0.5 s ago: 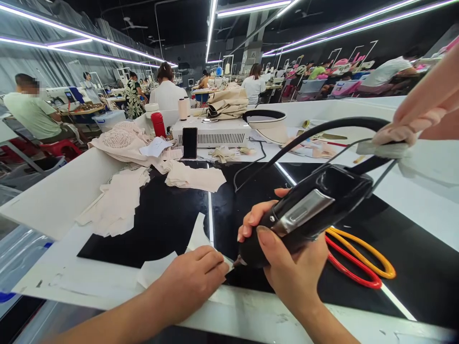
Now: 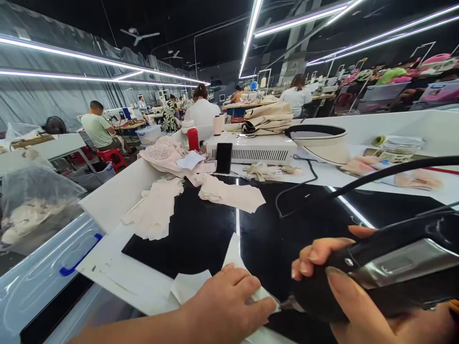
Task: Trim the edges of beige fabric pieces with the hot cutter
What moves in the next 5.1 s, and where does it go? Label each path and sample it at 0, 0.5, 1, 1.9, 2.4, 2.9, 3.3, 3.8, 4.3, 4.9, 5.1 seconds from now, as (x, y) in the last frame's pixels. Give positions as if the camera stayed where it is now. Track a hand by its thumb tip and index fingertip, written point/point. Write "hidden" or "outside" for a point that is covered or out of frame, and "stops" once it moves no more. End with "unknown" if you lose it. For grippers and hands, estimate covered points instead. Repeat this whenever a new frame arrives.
black handheld hot cutter: (391, 268) (410, 268) (376, 248) (364, 243) (363, 245) (364, 244) (370, 247) (369, 248) (337, 229) stops
beige fabric piece: (226, 289) (220, 292) (220, 293) (224, 297) (231, 300) (232, 303) (233, 299) (232, 299) (232, 299) (235, 306) (234, 306)
left hand: (266, 305)/(274, 302) (253, 311)/(271, 308) (250, 309)/(273, 308) (259, 315)/(264, 304) (249, 306)/(251, 294) (251, 310)/(253, 297) (250, 307)/(254, 292) (252, 321)/(258, 296) (253, 321)/(258, 296) (260, 337)/(263, 303) (245, 297)/(250, 283)
right hand: (322, 257)/(345, 234) (324, 257)/(351, 233) (308, 245)/(333, 221) (300, 243)/(325, 219) (298, 242)/(323, 223) (297, 243)/(324, 219) (299, 246)/(325, 221) (298, 245)/(323, 221) (281, 229)/(305, 211) stops

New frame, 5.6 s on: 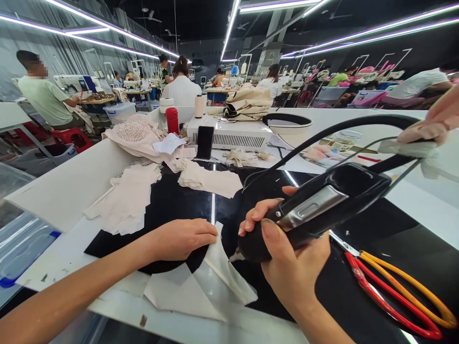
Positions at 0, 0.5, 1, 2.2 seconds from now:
black handheld hot cutter: (313, 210) (314, 209) (315, 205) (281, 190)
left hand: (197, 239)/(218, 245) (196, 246)/(222, 256) (200, 250)/(221, 261) (201, 252)/(225, 258)
right hand: (261, 215)/(285, 192) (261, 215)/(284, 193) (260, 207)/(284, 187) (247, 190)/(263, 180)

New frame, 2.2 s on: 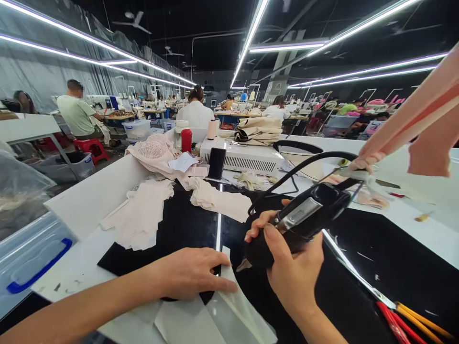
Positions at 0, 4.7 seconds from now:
black handheld hot cutter: (298, 222) (409, 227)
beige fabric piece: (215, 313) outside
left hand: (209, 279)/(235, 289) outside

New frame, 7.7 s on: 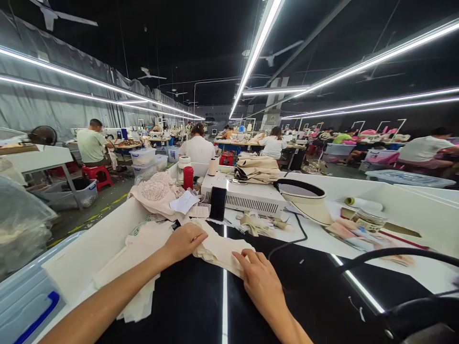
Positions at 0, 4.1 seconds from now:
left hand: (205, 234)/(206, 241) (213, 341)/outside

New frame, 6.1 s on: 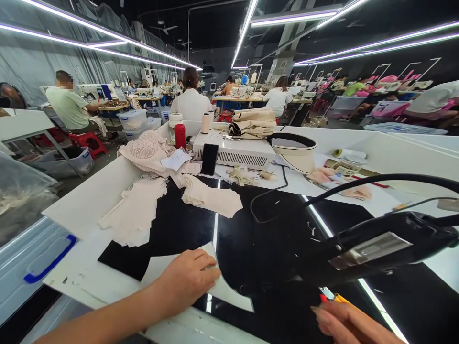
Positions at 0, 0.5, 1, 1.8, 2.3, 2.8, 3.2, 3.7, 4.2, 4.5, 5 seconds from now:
black handheld hot cutter: (373, 250) (347, 242) (313, 228) (305, 228) (302, 228) (301, 228) (306, 228) (298, 227) (293, 226) (292, 225) (288, 226)
beige fabric piece: (195, 274) (205, 276) (208, 283) (206, 282) (200, 281) stops
left hand: (211, 275)/(215, 279) (233, 295)/(243, 300) (242, 288)/(237, 294) (241, 285)/(238, 292) (237, 285)/(239, 284) (234, 285)/(237, 282) (233, 284)/(235, 283) (232, 285)/(237, 282) (232, 285)/(238, 281) (231, 281)/(238, 278) (236, 282)/(238, 278)

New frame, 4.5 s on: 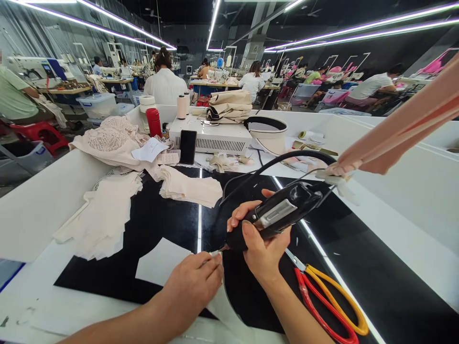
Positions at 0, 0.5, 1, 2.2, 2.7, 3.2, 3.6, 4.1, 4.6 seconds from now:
black handheld hot cutter: (275, 213) (272, 215) (271, 213) (304, 217) (344, 264) (333, 267) (317, 263) (309, 258) (317, 262)
beige fabric piece: (186, 275) (187, 276) (186, 275) (186, 272) (175, 258) (172, 251) stops
left hand: (216, 269)/(222, 264) (220, 269)/(222, 264) (213, 271)/(220, 266) (210, 262)/(215, 259) (199, 243)/(204, 229) (223, 282)/(223, 283) (219, 274)/(223, 278) (219, 274)/(220, 278) (216, 281)/(218, 281)
right hand: (242, 216)/(262, 194) (239, 219)/(257, 200) (240, 219)/(257, 199) (262, 219)/(285, 194) (293, 264)/(312, 226) (289, 268)/(307, 238) (270, 263)/(293, 244) (263, 256)/(286, 240) (272, 262)/(292, 232)

